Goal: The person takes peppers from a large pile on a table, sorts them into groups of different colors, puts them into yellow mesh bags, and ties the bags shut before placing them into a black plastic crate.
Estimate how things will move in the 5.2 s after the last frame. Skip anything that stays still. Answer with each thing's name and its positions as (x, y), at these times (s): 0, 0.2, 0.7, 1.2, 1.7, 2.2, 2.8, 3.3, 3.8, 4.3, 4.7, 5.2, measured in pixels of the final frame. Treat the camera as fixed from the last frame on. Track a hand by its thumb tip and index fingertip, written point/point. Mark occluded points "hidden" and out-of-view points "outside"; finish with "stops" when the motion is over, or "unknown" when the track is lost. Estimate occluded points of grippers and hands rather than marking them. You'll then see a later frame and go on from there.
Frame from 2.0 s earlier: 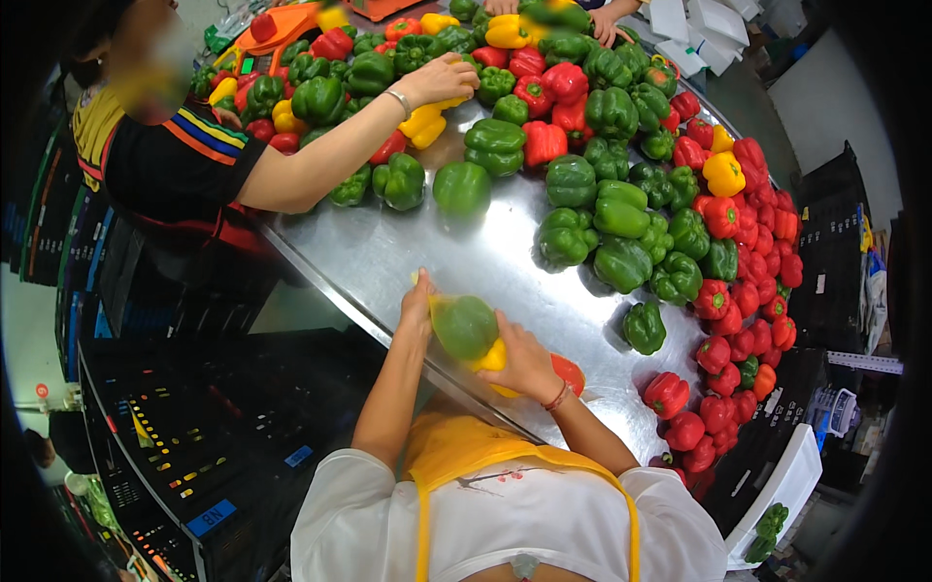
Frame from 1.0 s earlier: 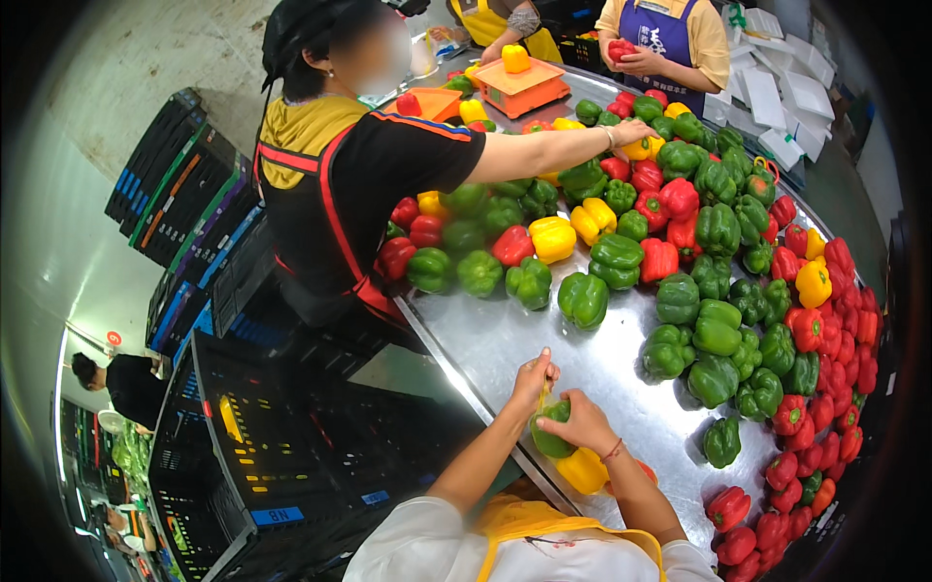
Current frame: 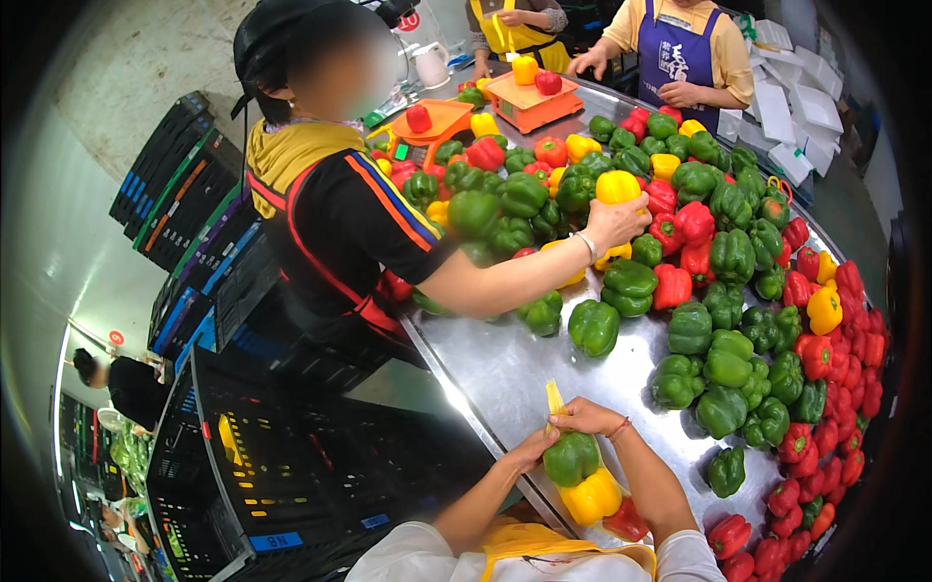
yellow mesh bag of green, yellow and red peppers: (590, 493) (589, 494) (591, 496) (590, 477) (592, 466) (601, 472) (601, 473) (606, 471) (609, 470) (606, 463) (604, 457) (605, 453)
left hand: (555, 426)/(570, 424) (562, 437)/(575, 432) (565, 420)/(577, 423) (548, 406)/(560, 414) (543, 403)/(555, 412) (543, 402)/(556, 409) (542, 406)/(556, 413) (535, 411)/(554, 414) (545, 400)/(564, 406) (541, 385)/(558, 396) (534, 372)/(550, 386) (533, 374)/(550, 385)
right hand: (550, 421)/(550, 433) (548, 414)/(553, 425) (552, 405)/(556, 410) (577, 492)/(605, 442) (575, 483)/(604, 440) (619, 506)/(639, 472) (609, 508)/(636, 479) (608, 508)/(640, 466) (618, 502)/(631, 478) (611, 505)/(642, 460) (612, 504)/(642, 458) (608, 489)/(644, 445)

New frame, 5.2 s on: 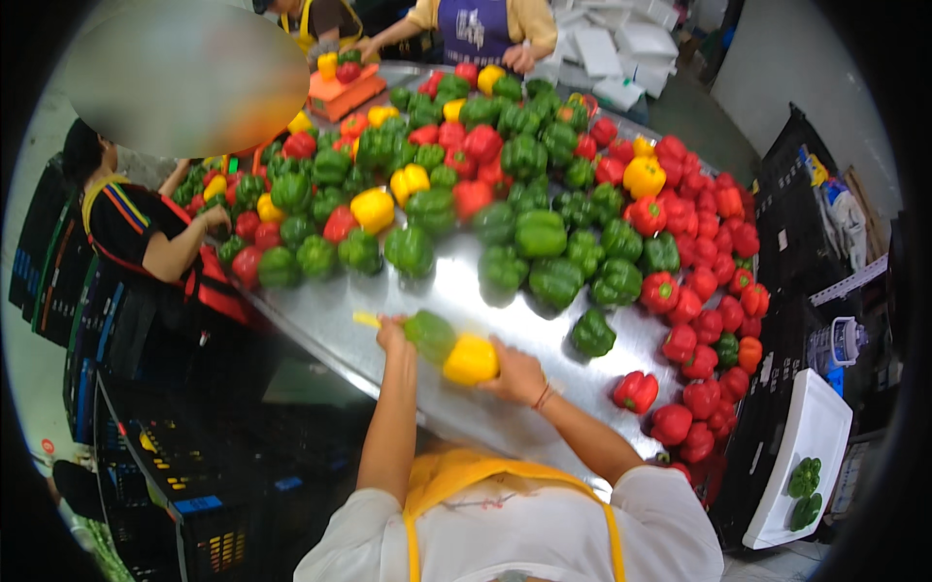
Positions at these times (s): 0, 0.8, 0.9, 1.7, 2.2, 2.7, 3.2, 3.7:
yellow mesh bag of green, yellow and red peppers: (467, 358) (466, 358) (467, 360) (449, 317) (459, 318) (456, 312) (418, 252) (387, 269)
left hand: (378, 313)/(396, 317) (402, 273)/(415, 299) (408, 269)/(419, 295) (471, 218)/(493, 214) (453, 197)/(485, 189) (417, 246)/(448, 229) (418, 265)/(414, 207) (315, 213)/(355, 169)
right hand: (483, 387)/(497, 337) (435, 360)/(447, 299) (437, 360)/(450, 300) (434, 281)/(422, 238) (427, 234)/(409, 234) (418, 241)/(412, 220) (423, 123)/(421, 105) (338, 182)/(353, 176)

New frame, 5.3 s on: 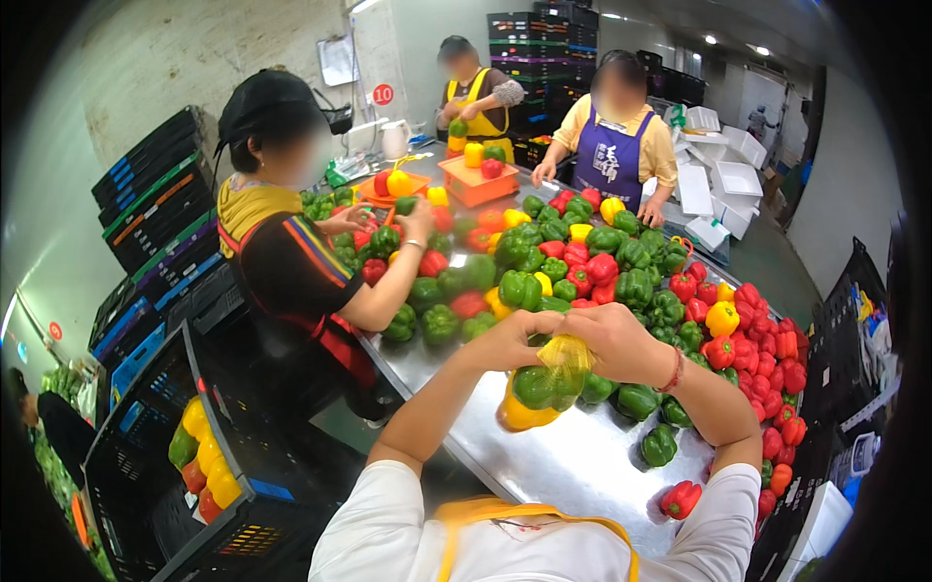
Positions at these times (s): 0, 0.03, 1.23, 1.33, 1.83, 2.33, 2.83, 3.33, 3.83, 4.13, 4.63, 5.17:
yellow mesh bag of green, yellow and red peppers: (533, 399) (537, 399) (551, 429) (551, 428) (556, 434) (565, 427) (587, 424) (715, 331) (826, 319) (811, 343) (685, 466) (723, 359)
left hand: (565, 360)/(580, 337) (568, 357)/(581, 337) (559, 378)/(560, 381) (560, 381)/(560, 383) (561, 406)/(568, 397) (573, 393)/(577, 381) (594, 361)/(593, 354) (692, 250)/(696, 240) (820, 188)/(820, 182) (843, 170)/(837, 160) (749, 264)/(737, 261) (778, 131)/(778, 117)
right hand: (579, 350)/(567, 336) (581, 345)/(571, 332) (578, 371)/(565, 357) (581, 373)/(573, 364) (589, 386)/(573, 380) (591, 374)/(574, 361) (630, 357)/(633, 356) (717, 283)/(708, 277) (799, 233)/(810, 223) (777, 198)/(799, 188) (712, 298)/(732, 271) (759, 163)/(754, 129)

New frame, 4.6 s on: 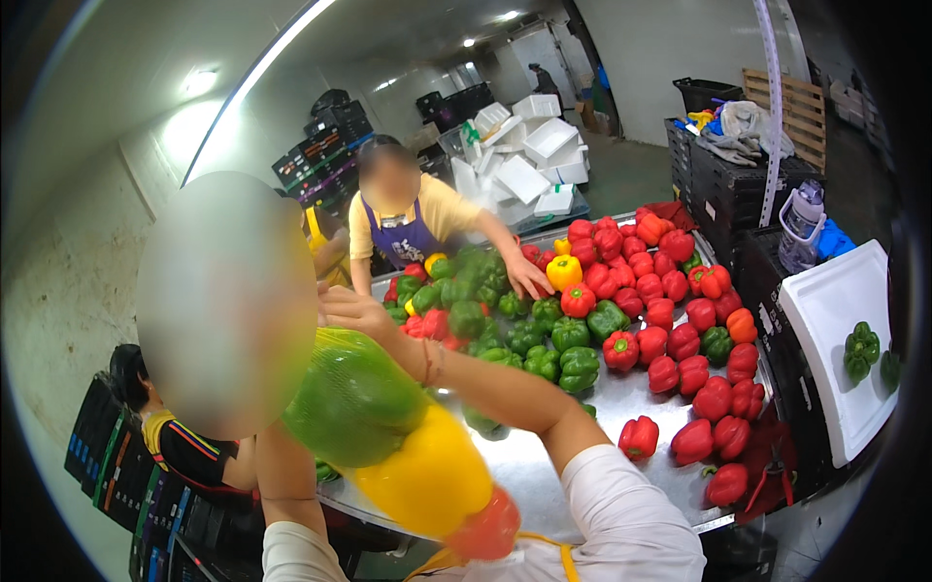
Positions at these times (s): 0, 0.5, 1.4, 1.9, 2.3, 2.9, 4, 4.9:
yellow mesh bag of green, yellow and red peppers: (415, 466) (340, 383) (409, 457) (430, 474) stops
left hand: (295, 317)/(287, 324) (242, 230)/(247, 212) (387, 436)/(384, 433) (418, 456)/(415, 452) (420, 452)/(418, 444) (421, 449)/(420, 445) stops
right hand: (321, 348)/(307, 324) (272, 244)/(262, 225) (405, 424)/(399, 417) (423, 448)/(426, 443) (424, 444)/(427, 439) (417, 439)/(432, 438) (422, 440)/(423, 434) (424, 441)/(429, 435)

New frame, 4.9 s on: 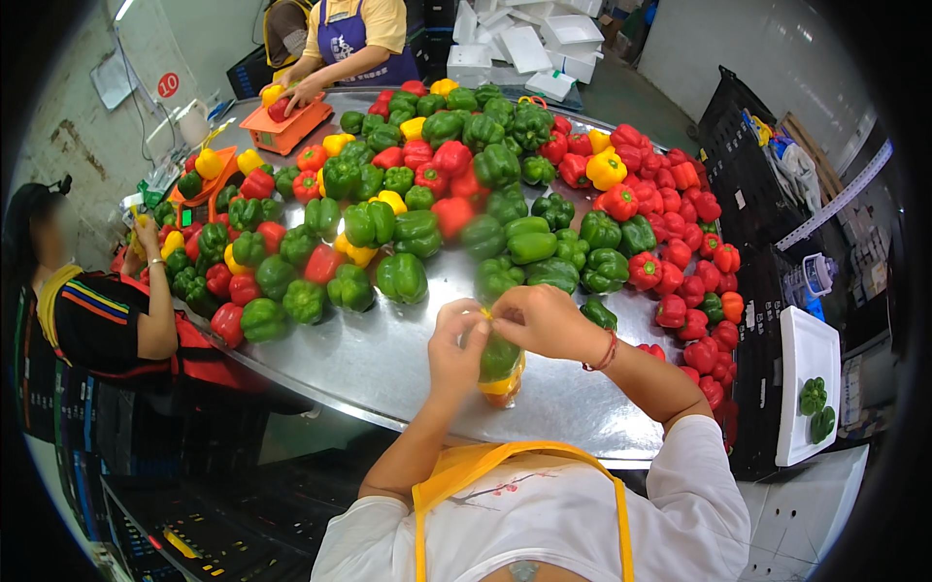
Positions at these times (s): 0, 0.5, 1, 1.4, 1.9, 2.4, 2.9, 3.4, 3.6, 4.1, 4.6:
yellow mesh bag of green, yellow and red peppers: (499, 374) (499, 375) (501, 373) (498, 371) (501, 367) (511, 360) (488, 352) (387, 405) (296, 536) hidden outside
left hand: (486, 325)/(486, 324) (487, 327)/(488, 322) (483, 324)/(484, 324) (479, 324)/(482, 316) (479, 321)/(480, 316) (486, 322)/(487, 319) (468, 343)/(435, 293) (276, 431)/(286, 376) outside/(155, 531) unknown
right hand: (501, 324)/(504, 316) (504, 326)/(509, 322) (504, 325)/(512, 321) (498, 321)/(505, 318) (492, 302)/(494, 300) (490, 298)/(485, 291) (445, 259)/(438, 261) (494, 396)/(436, 376) (450, 487)/(362, 432) unknown

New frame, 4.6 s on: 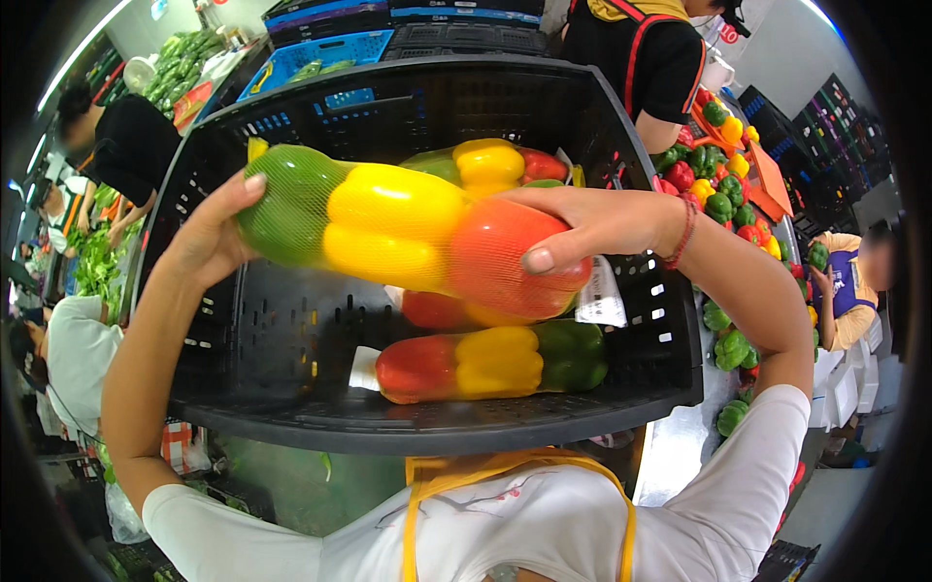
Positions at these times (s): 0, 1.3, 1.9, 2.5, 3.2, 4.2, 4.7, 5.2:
yellow mesh bag of green, yellow and red peppers: (400, 228) (271, 197) (237, 169) (310, 217) (296, 202) (301, 200) (313, 190) (570, 307)
left hand: (254, 173)/(289, 164) (207, 153)/(225, 158) (253, 124)/(278, 58) (323, 253)/(358, 187) (284, 224)/(292, 175) (280, 227)/(290, 182) (283, 220)/(291, 167) (530, 96)/(538, 93)
right hand: (533, 271)/(472, 236) (320, 231)/(315, 212) (355, 333)/(335, 291) (410, 241)/(387, 186) (378, 226)/(378, 168) (381, 206)/(385, 168) (380, 207)/(384, 183) (645, 249)/(632, 244)

